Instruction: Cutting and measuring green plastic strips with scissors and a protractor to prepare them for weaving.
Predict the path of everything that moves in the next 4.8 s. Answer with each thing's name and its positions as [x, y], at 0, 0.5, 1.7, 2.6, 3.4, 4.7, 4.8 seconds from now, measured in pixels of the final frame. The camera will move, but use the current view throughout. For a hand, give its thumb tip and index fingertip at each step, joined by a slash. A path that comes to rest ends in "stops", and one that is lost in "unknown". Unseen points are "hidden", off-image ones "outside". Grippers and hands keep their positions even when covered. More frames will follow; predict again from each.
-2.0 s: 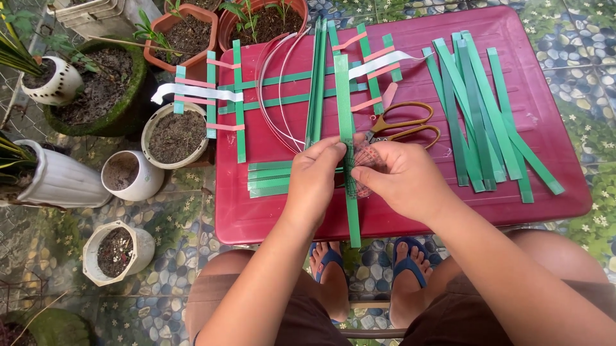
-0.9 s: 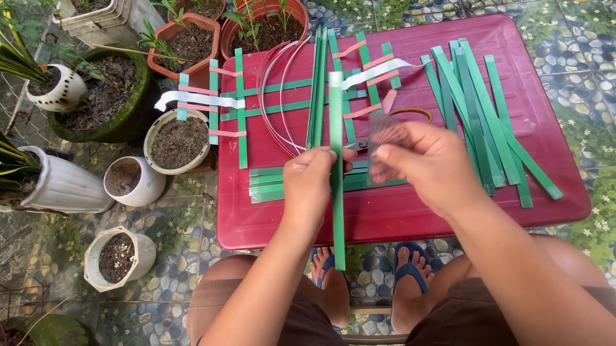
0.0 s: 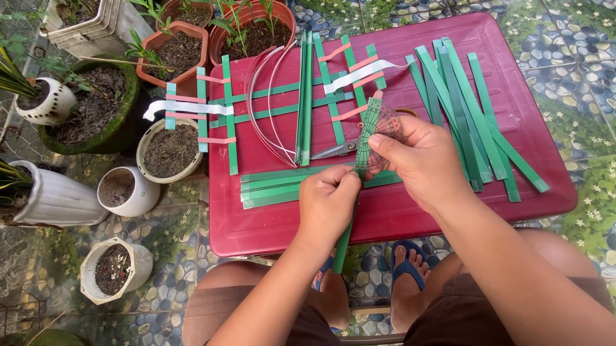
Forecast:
clear plastic protractor: [380, 136] [356, 181] [425, 123] [374, 143] [361, 159] [359, 167] [359, 167]
green plastic strip: [357, 181] [336, 163] hidden [446, 121] stops
green plastic strip: hidden hidden [338, 147] [352, 102] [344, 102] [340, 104] [339, 104]
left hand: [351, 177]/[367, 177] [329, 155]/[338, 146] [329, 167]/[327, 168] [353, 167]/[353, 152] [344, 158]/[346, 143] [334, 151]/[343, 153] [335, 152]/[343, 154]
right hand: [372, 141]/[371, 135] [354, 174]/[347, 174] [434, 104]/[422, 110] [371, 138]/[365, 137] [353, 162]/[349, 152] [349, 172]/[346, 164] [348, 172]/[346, 164]

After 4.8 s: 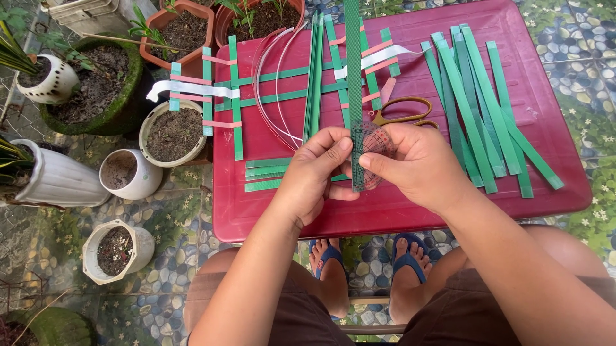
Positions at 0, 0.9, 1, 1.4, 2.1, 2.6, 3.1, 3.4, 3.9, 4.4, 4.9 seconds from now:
clear plastic protractor: [372, 156] [363, 161] [363, 161] [361, 163] [401, 116] [399, 122] [361, 162] [359, 163] [372, 155] [396, 118] [397, 120]
green plastic strip: [354, 88] [333, 93] [333, 93] [332, 93] [386, 100] [392, 93] [342, 150] [340, 150] [334, 153] [367, 173] [370, 172]
left hand: [347, 139]/[355, 141] [339, 141]/[352, 128] [339, 139]/[350, 128] [339, 138]/[350, 126] [365, 158]/[379, 156] [366, 161]/[379, 161] [337, 137]/[351, 125] [333, 141]/[344, 128] [328, 140]/[345, 132] [369, 159]/[383, 156] [370, 162]/[386, 164]
right hand: [360, 161]/[358, 152] [352, 160]/[350, 160] [352, 163]/[352, 163] [352, 166]/[350, 161] [390, 120]/[391, 113] [386, 125]/[385, 119] [355, 167]/[349, 159] [353, 168]/[346, 160] [359, 155]/[354, 145] [382, 123]/[385, 116] [383, 123]/[384, 115]

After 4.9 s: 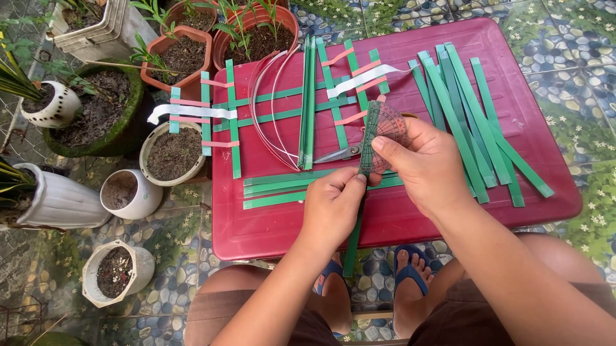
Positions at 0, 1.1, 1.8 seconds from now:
clear plastic protractor: [384, 137] [464, 123] [465, 95]
green plastic strip: [361, 187] [455, 117] [476, 122]
left hand: [361, 177]/[376, 179] [320, 173]/[314, 164] [313, 186]/[322, 179]
right hand: [371, 140]/[372, 133] [468, 114]/[468, 130] [465, 86]/[477, 119]

